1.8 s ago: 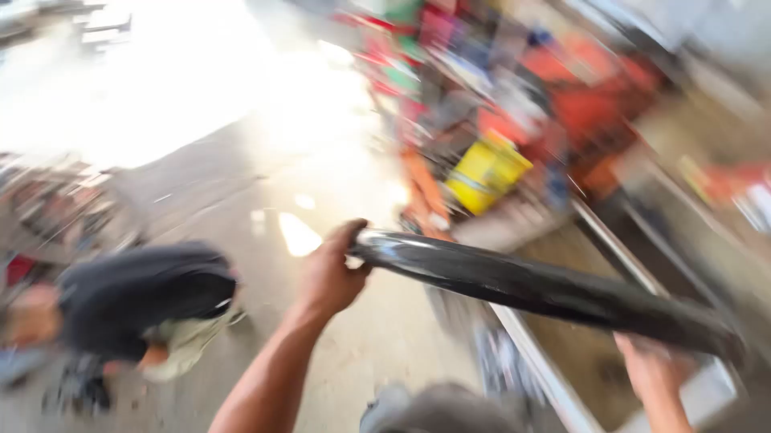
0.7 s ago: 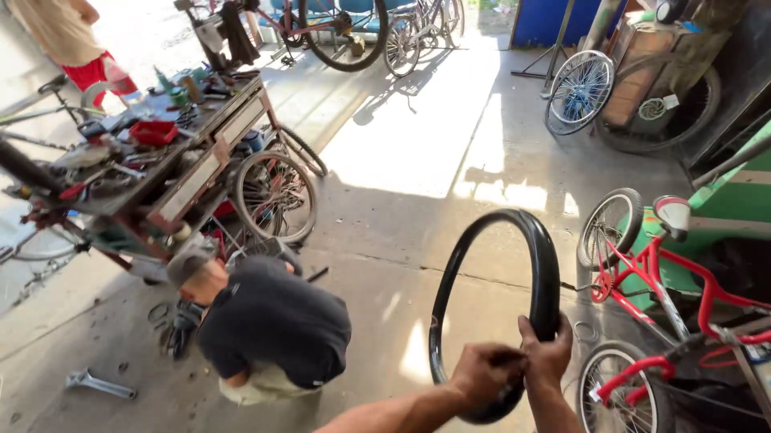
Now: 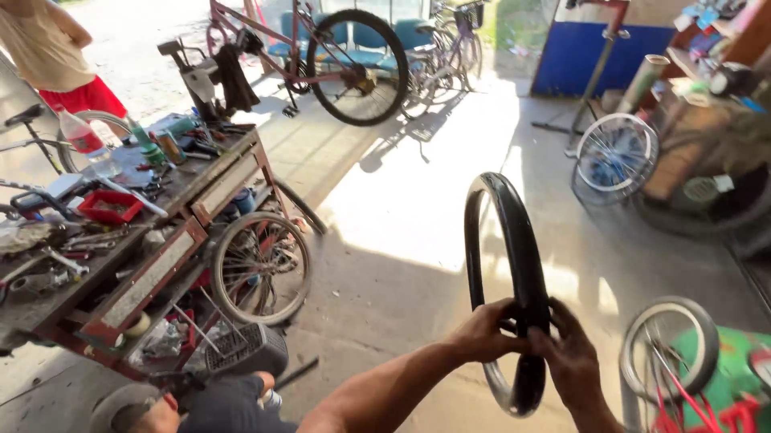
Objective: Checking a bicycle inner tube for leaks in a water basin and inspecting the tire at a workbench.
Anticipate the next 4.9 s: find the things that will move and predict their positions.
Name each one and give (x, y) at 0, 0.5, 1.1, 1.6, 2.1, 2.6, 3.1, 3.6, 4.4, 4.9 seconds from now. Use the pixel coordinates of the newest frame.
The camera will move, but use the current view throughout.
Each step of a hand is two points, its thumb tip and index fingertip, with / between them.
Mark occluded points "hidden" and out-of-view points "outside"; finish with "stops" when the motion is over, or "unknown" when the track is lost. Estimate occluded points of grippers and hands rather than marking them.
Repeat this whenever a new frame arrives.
black bicycle inner tube: (525, 277) (484, 171) (424, 120) (392, 102) (372, 95) (354, 94) (338, 86) (335, 89) (337, 94) (330, 113)
small metal valve core: hidden hidden hidden hidden (395, 101) (359, 121) hidden hidden hidden hidden
left hand: (535, 346)/(534, 311) (493, 198)/(496, 209) (445, 128)/(441, 134) (414, 108)/(409, 112) (391, 97)/(394, 102) (356, 120)/(357, 122) (247, 136)/(248, 138) (246, 142)/(243, 142) (263, 114)/(261, 118) (327, 102)/(326, 112)
right hand: (536, 334)/(553, 300) (496, 202)/(495, 196) (444, 138)/(442, 122) (415, 113)/(411, 105) (398, 98)/(397, 98) (369, 96)/(369, 96) (349, 89)/(351, 85) (344, 92)/(348, 89) (344, 91)/(348, 89) (336, 103)/(332, 109)

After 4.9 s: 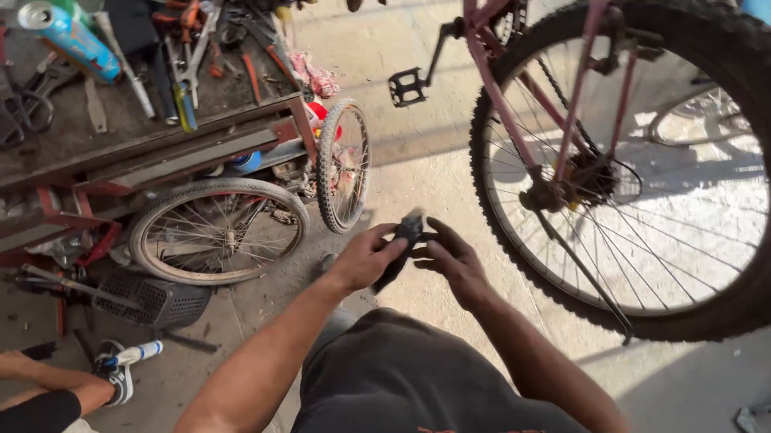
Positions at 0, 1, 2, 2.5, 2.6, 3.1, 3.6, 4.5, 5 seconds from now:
black bicycle inner tube: (402, 244) (624, 310) (524, 265) (494, 251) stops
bicycle wheel with knobby tire: (345, 166) (345, 166) (345, 162) (361, 167) (365, 175) (375, 231) (404, 393) outside outside
left hand: (406, 242)/(402, 231) (608, 304)/(634, 289) (339, 182)/(314, 180) (377, 174)/(354, 170) (380, 169)/(365, 172) (383, 257)/(355, 253) (400, 426)/(412, 403) outside outside
right hand: (430, 245)/(428, 221) (640, 338)/(663, 333) unknown

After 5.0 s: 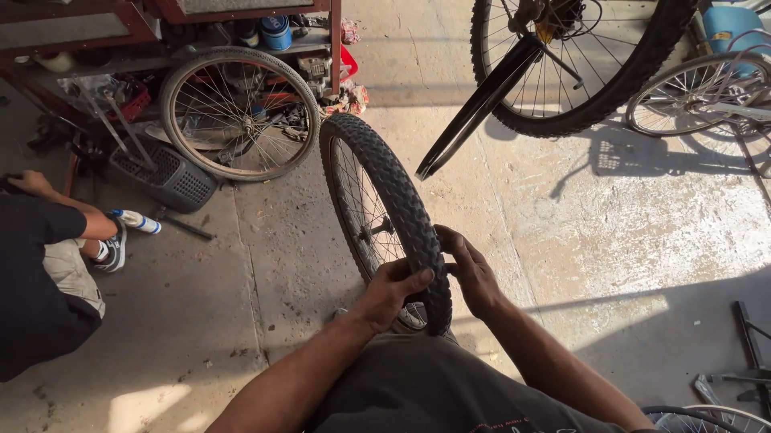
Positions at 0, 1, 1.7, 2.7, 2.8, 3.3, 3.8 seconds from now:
bicycle wheel with knobby tire: (385, 223) (387, 216) (385, 226) (377, 193) (392, 205) (395, 215) (386, 211)
left hand: (436, 270)/(437, 266) (437, 247)/(441, 232) (390, 243)/(400, 240) (409, 242)/(418, 219) (402, 218)/(408, 196) (395, 194)/(408, 190) (398, 177)/(402, 157)
right hand: (459, 236)/(437, 225) (461, 248)/(447, 226) (421, 243)/(406, 221) (419, 212)/(397, 198) (438, 214)/(416, 202) (435, 222)/(411, 226) (471, 221)/(437, 228)

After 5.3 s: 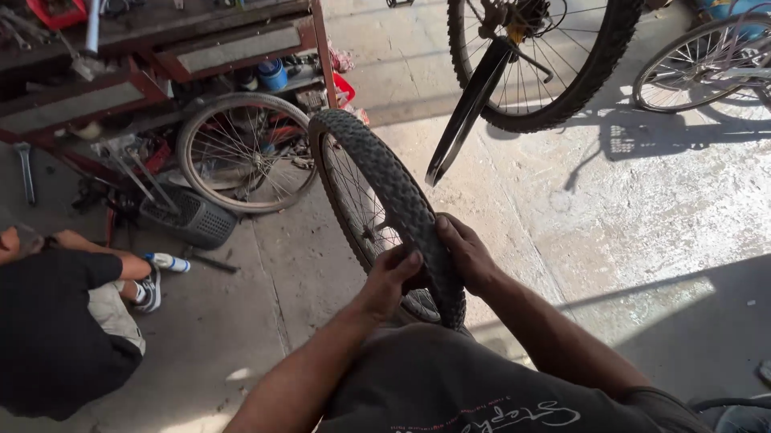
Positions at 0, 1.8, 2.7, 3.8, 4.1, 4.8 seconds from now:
bicycle wheel with knobby tire: (389, 219) (380, 198) (413, 220) (446, 232) (452, 238) (472, 248)
right hand: (435, 220)/(419, 221) (425, 222)/(407, 233) (461, 230)/(441, 246) (496, 281)/(484, 260) (493, 281)/(484, 256) (522, 260)/(486, 254)

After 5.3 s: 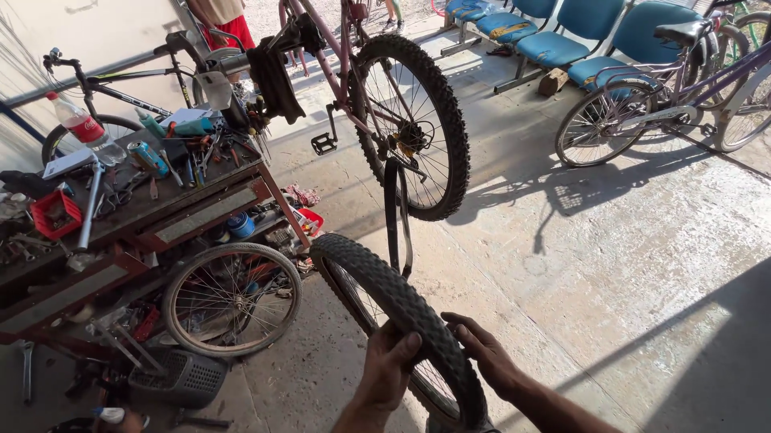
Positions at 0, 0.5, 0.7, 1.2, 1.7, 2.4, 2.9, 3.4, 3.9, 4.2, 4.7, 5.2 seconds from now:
bicycle wheel with knobby tire: (398, 327) (406, 332) (397, 316) (398, 329) (393, 309) (389, 316) (395, 322) (393, 329) (387, 330) (376, 318) (375, 323) (367, 327)
left hand: (416, 333)/(418, 313) (384, 319)/(418, 314) (450, 360)/(451, 356) (368, 274)/(400, 283) (404, 324)/(411, 314) (399, 323)/(412, 321) (369, 273)/(375, 261) (360, 299)/(366, 280) (321, 280)/(342, 267) (355, 282)/(373, 281) (372, 288)/(383, 282) (327, 286)/(343, 281)
right hand: (457, 324)/(436, 316) (436, 326)/(422, 332) (443, 316)/(425, 314) (446, 336)/(426, 342) (451, 313)/(429, 309) (442, 321)/(418, 339) (463, 315)/(435, 331) (463, 336)/(449, 356) (490, 371)/(461, 380) (477, 357)/(453, 362) (458, 305)/(438, 306) (422, 331)/(411, 358)

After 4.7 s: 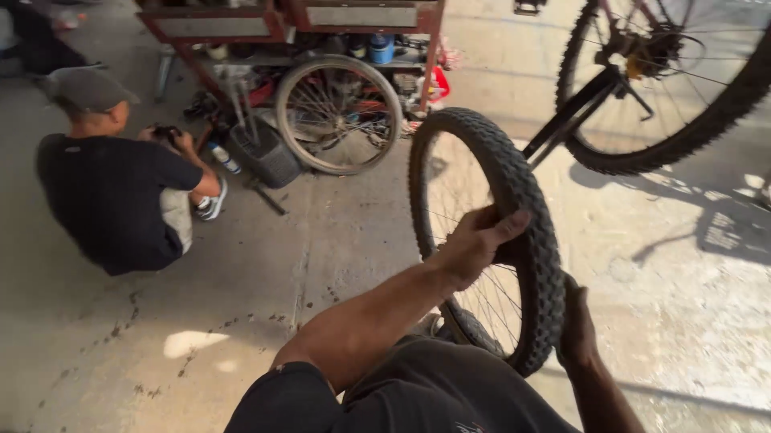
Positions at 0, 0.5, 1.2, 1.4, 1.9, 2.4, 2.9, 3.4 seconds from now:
bicycle wheel with knobby tire: (488, 241) (481, 240) (494, 238) (496, 236) (508, 244) (505, 256) (505, 233) (499, 246)
left hand: (528, 214)/(534, 213) (477, 177)/(493, 183) (513, 205)/(518, 204) (523, 209)/(532, 225) (525, 303)/(529, 305) (529, 211)/(541, 207) (542, 297)/(541, 297) (514, 184)/(539, 209)
right hand: (584, 285)/(550, 265) (527, 279)/(492, 290) (547, 285)/(513, 300) (547, 284)/(515, 293) (555, 280)/(520, 278) (560, 286)/(528, 285) (565, 284)/(539, 262) (546, 293)/(515, 284)

